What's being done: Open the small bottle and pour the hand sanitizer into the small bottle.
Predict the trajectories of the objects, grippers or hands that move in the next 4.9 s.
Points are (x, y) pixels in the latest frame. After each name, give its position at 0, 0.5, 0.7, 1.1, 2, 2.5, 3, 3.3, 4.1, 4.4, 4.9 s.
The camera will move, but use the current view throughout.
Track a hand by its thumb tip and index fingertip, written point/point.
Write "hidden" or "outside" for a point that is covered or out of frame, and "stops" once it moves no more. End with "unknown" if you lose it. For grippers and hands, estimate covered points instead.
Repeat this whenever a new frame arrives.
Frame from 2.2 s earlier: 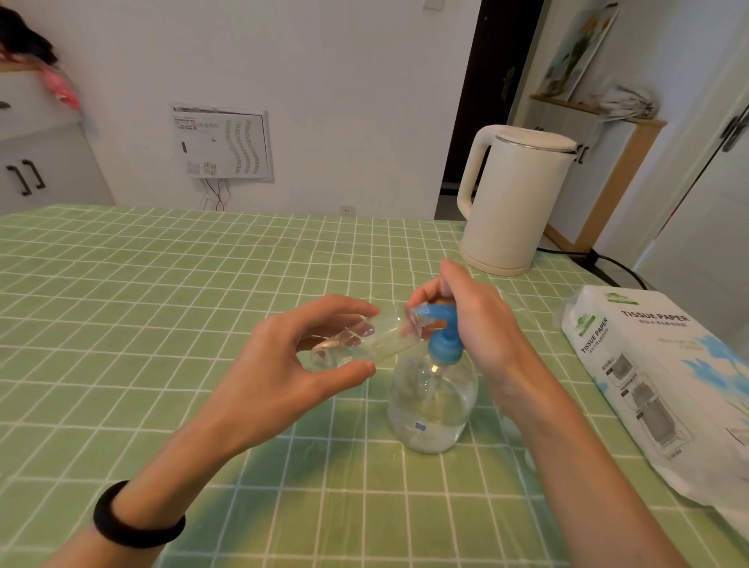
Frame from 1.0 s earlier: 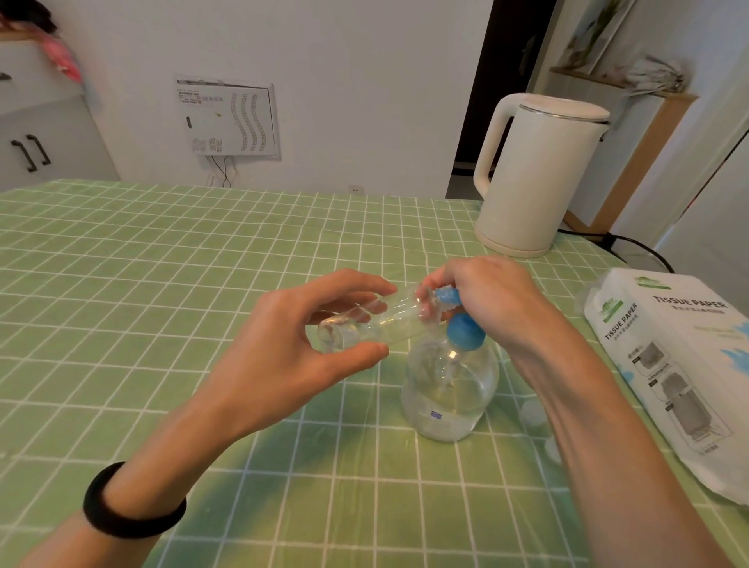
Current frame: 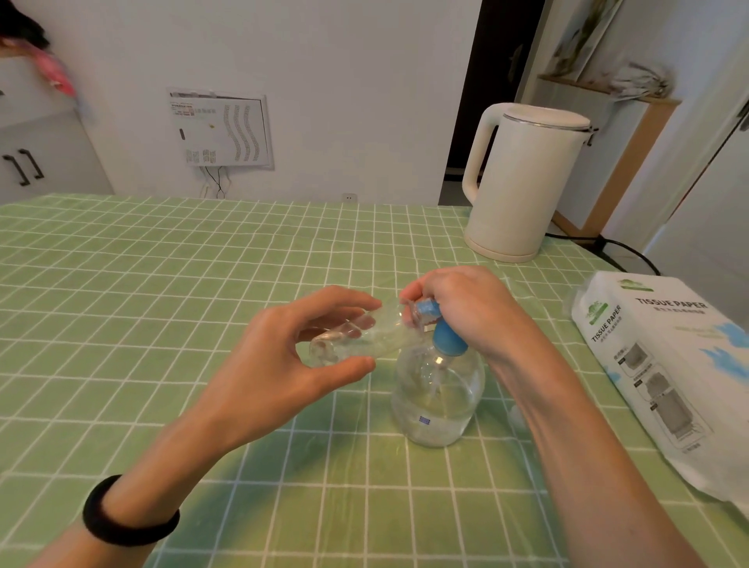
right hand: (425, 292)/(396, 309) (422, 297)/(395, 312) (428, 286)/(398, 299) (425, 298)/(396, 312) (430, 283)/(398, 293) (418, 279)/(396, 293) (412, 283)/(393, 306) (413, 303)/(391, 317) (421, 296)/(392, 313) (424, 287)/(395, 298) (426, 283)/(396, 298)

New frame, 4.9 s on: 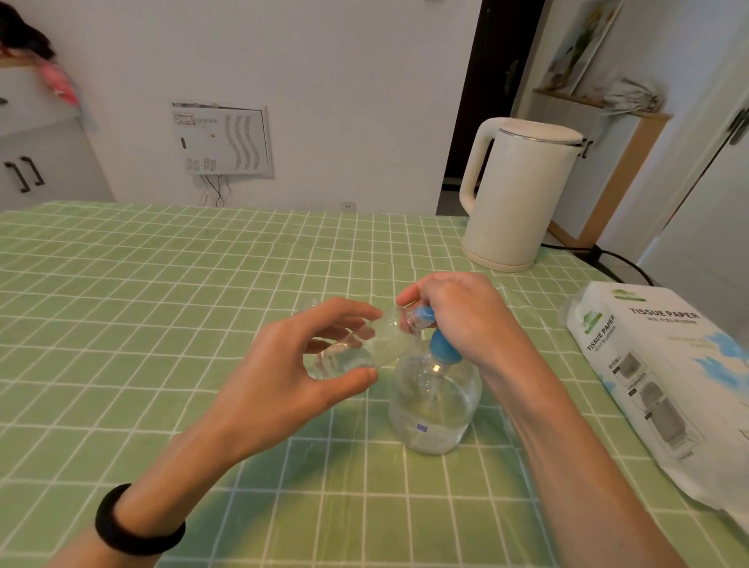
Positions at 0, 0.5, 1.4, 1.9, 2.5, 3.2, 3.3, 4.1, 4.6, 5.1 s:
right hand: (424, 292)/(394, 307) (415, 298)/(390, 315) (418, 303)/(391, 319) (421, 294)/(393, 308) (421, 292)/(392, 307) (425, 303)/(392, 314) (425, 310)/(390, 322) (426, 296)/(391, 309) (421, 301)/(393, 317) (425, 306)/(391, 322)

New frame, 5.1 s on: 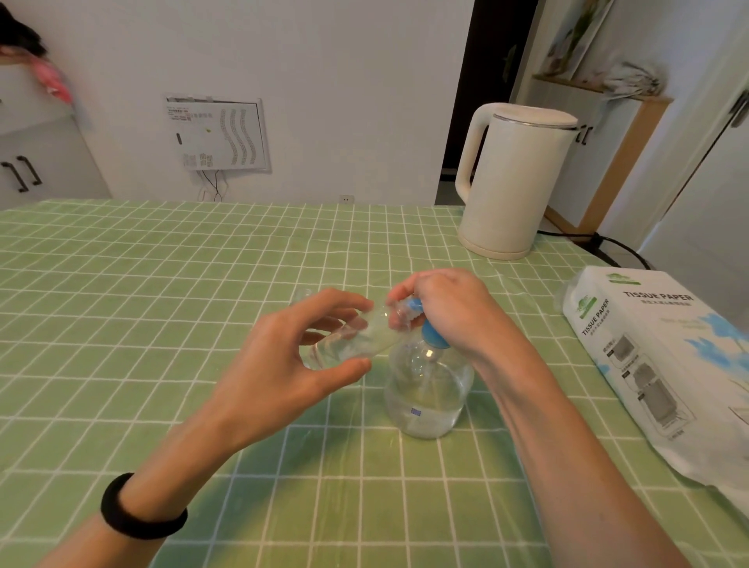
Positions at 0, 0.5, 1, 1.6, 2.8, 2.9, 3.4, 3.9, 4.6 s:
right hand: (417, 292)/(384, 309) (413, 292)/(384, 304) (417, 278)/(388, 291) (419, 280)/(387, 292) (423, 280)/(391, 291) (420, 286)/(388, 293) (419, 279)/(387, 289) (418, 289)/(388, 298) (423, 281)/(390, 290)

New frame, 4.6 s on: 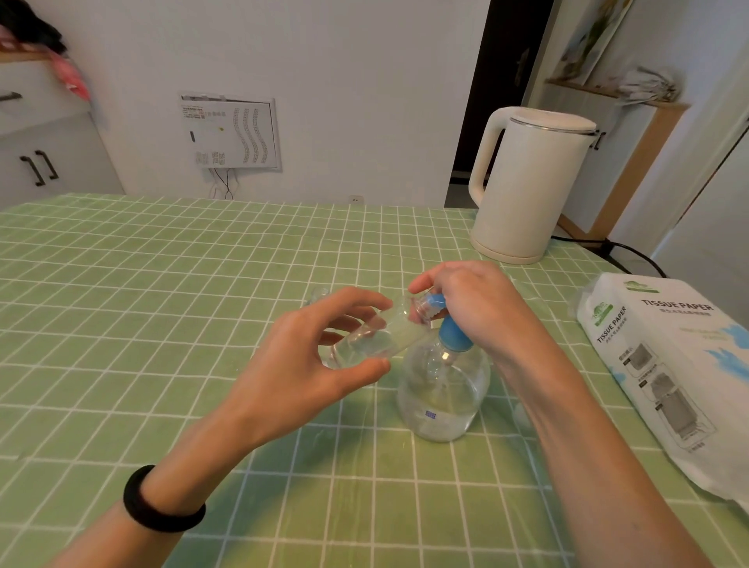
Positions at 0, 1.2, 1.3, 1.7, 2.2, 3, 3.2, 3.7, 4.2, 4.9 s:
right hand: (440, 284)/(407, 291) (437, 286)/(403, 295) (433, 290)/(401, 298) (435, 282)/(422, 315) (436, 290)/(434, 323) (433, 280)/(404, 308) (430, 291)/(403, 314) (434, 281)/(403, 294) stops

